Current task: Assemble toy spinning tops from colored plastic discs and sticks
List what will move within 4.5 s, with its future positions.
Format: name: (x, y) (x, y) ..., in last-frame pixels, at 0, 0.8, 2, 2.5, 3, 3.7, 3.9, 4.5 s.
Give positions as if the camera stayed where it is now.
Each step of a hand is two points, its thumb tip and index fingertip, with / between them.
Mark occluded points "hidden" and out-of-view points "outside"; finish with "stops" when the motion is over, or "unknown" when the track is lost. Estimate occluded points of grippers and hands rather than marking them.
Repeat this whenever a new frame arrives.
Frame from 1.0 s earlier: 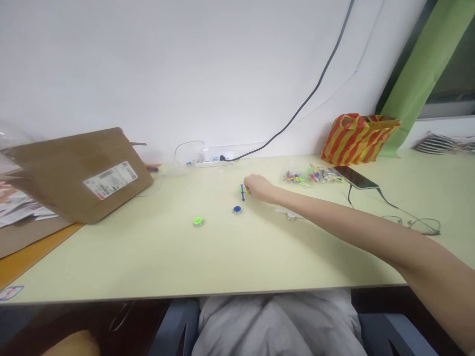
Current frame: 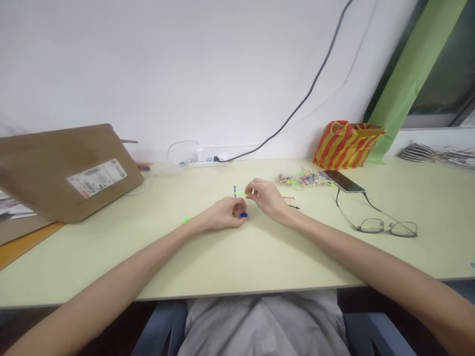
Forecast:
blue plastic stick: (235, 192) (229, 195) (227, 195) (232, 180) (238, 200) (241, 207) stops
left hand: (245, 220)/(245, 217) (240, 213)/(235, 211) (241, 213)/(232, 211) (242, 215)/(235, 211) (246, 218)/(236, 215) (239, 207)/(236, 214) stops
right hand: (249, 195)/(247, 197) (237, 192)/(234, 193) (228, 196)/(226, 193) (237, 182)/(234, 183) (245, 205)/(245, 205) (245, 207)/(243, 207) (246, 206)/(242, 210) (244, 208)/(243, 211)

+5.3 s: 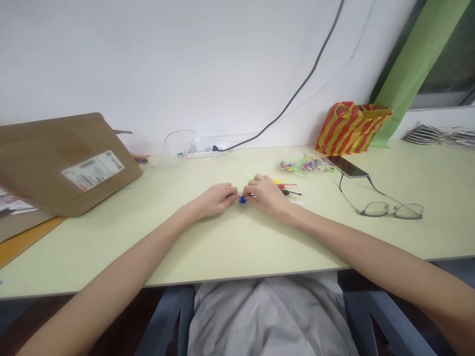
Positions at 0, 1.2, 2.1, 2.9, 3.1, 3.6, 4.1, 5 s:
blue plastic stick: (242, 196) hidden (268, 170) hidden hidden hidden (274, 176) (274, 176)
blue plastic disc: (243, 200) (242, 203) hidden hidden hidden hidden (275, 177) (275, 177)
green plastic disc: (188, 211) (188, 211) (188, 211) (188, 211) (190, 208) (225, 199) (240, 200) (242, 200)
green plastic stick: (247, 177) (247, 177) (247, 177) (247, 177) (244, 172) (228, 184) (227, 186) (236, 195)
left hand: (238, 197)/(233, 205) (237, 201)/(237, 208) (238, 195)/(248, 189) (203, 183)/(202, 186) (193, 209)/(189, 209) (231, 206)/(225, 204) (243, 202)/(243, 192) (237, 190)/(231, 198)
right hand: (247, 196)/(245, 200) (247, 202)/(247, 204) (275, 168)/(274, 173) (260, 169)/(259, 173) (245, 175)/(245, 174) (245, 186)/(244, 187) (243, 191)/(236, 189) (247, 191)/(242, 193)

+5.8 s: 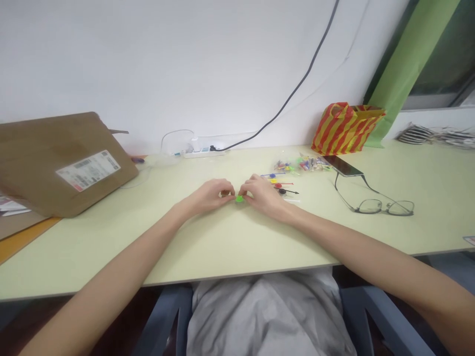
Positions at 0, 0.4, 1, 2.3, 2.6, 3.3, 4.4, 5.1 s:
green plastic disc: (240, 199) (240, 200) (241, 201) (237, 200) (239, 190) (241, 183) (283, 214) (283, 214)
green plastic stick: (238, 196) (239, 197) (240, 197) (235, 197) (240, 188) (241, 182) (277, 210) (277, 208)
left hand: (234, 197)/(233, 200) (236, 198)/(234, 202) (238, 202)/(234, 205) (232, 189)/(232, 193) (233, 188)/(234, 194) (231, 184)/(230, 190) (240, 193)/(232, 202) (213, 183)/(216, 175)
right hand: (246, 196)/(241, 199) (246, 197)/(242, 202) (248, 199)/(244, 205) (244, 194)/(245, 200) (243, 183)/(245, 189) (247, 180)/(241, 184) (287, 210)/(282, 211) (290, 212)/(292, 214)

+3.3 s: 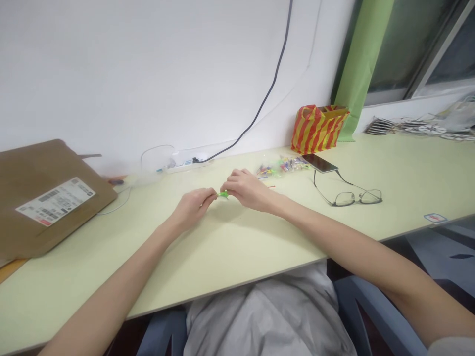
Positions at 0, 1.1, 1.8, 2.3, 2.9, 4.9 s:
green plastic disc: (224, 194) (269, 218) (269, 218) (270, 218) (269, 205) (260, 222)
green plastic stick: (223, 193) (263, 216) (263, 214) (264, 217) (265, 204) (258, 220)
small clear plastic bag: hidden hidden (197, 187) (197, 187) (203, 191) (220, 196)
left hand: (214, 196)/(215, 202) (224, 204)/(217, 214) (198, 196)/(200, 188) (196, 194)/(196, 187) (198, 198)/(198, 187) (220, 208)/(227, 184)
right hand: (229, 190)/(223, 195) (271, 214)/(267, 216) (274, 216)/(276, 218) (277, 215)/(274, 220) (275, 206)/(273, 206) unknown

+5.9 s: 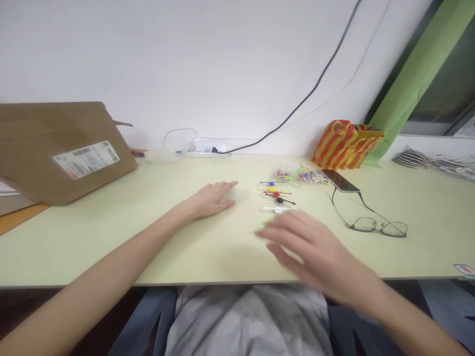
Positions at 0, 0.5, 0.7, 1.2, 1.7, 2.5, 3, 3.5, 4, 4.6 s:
green plastic disc: (267, 221) (264, 217) (254, 196) (258, 220) (258, 220) (269, 197) (253, 197) (243, 196) (243, 195) (227, 186)
green plastic stick: (263, 219) (258, 216) (248, 197) (252, 218) (253, 220) (263, 195) (258, 196) (244, 195) (243, 194) (227, 186)
small clear plastic bag: (235, 193) (235, 193) (235, 193) (231, 190) (233, 190) (246, 191) (249, 197) (244, 196) (247, 192) (236, 182)
left hand: (235, 202)/(239, 183) (235, 202)/(239, 185) (234, 203)/(238, 184) (222, 197)/(231, 182) (231, 190)/(228, 196) (241, 195)/(241, 193) (245, 205)/(254, 198) (246, 201)/(253, 188) (246, 202)/(250, 181) (233, 188)/(236, 180)

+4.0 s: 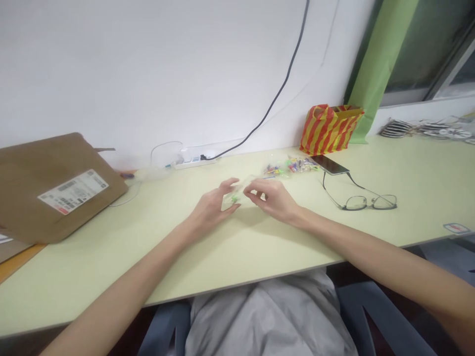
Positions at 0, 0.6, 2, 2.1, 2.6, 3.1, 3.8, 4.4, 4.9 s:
green plastic disc: (235, 198) (218, 191) (233, 224) (233, 223) (229, 224) (230, 228) (234, 230) (236, 192) (237, 203)
green plastic stick: (235, 197) (218, 191) (232, 225) (232, 225) (229, 225) (231, 229) (232, 229) (234, 192) (233, 206)
white spinning top: (271, 205) (271, 205) (252, 181) (256, 179) (246, 188) (238, 203) (234, 221) (230, 189) (233, 197)
black spinning top: (270, 196) (270, 196) (270, 196) (270, 196) (270, 196) (270, 196) (270, 196) (270, 196) (260, 175)
small clear plastic bag: (236, 195) (225, 186) (235, 215) (235, 214) (232, 215) (232, 223) (232, 220) (233, 184) (234, 193)
left hand: (238, 204)/(238, 183) (223, 193)/(226, 184) (237, 209)/(243, 199) (237, 209)/(242, 198) (238, 209)/(241, 198) (240, 207)/(247, 199) (237, 198)/(245, 197) (234, 195)/(233, 178) (237, 199)/(238, 189)
right hand: (249, 194)/(246, 199) (270, 175)/(271, 176) (266, 175)/(260, 180) (269, 172)/(262, 178) (261, 181)/(254, 187) (249, 194)/(246, 197) (245, 199)/(244, 205) (271, 185)/(277, 186) (268, 179)/(270, 180)

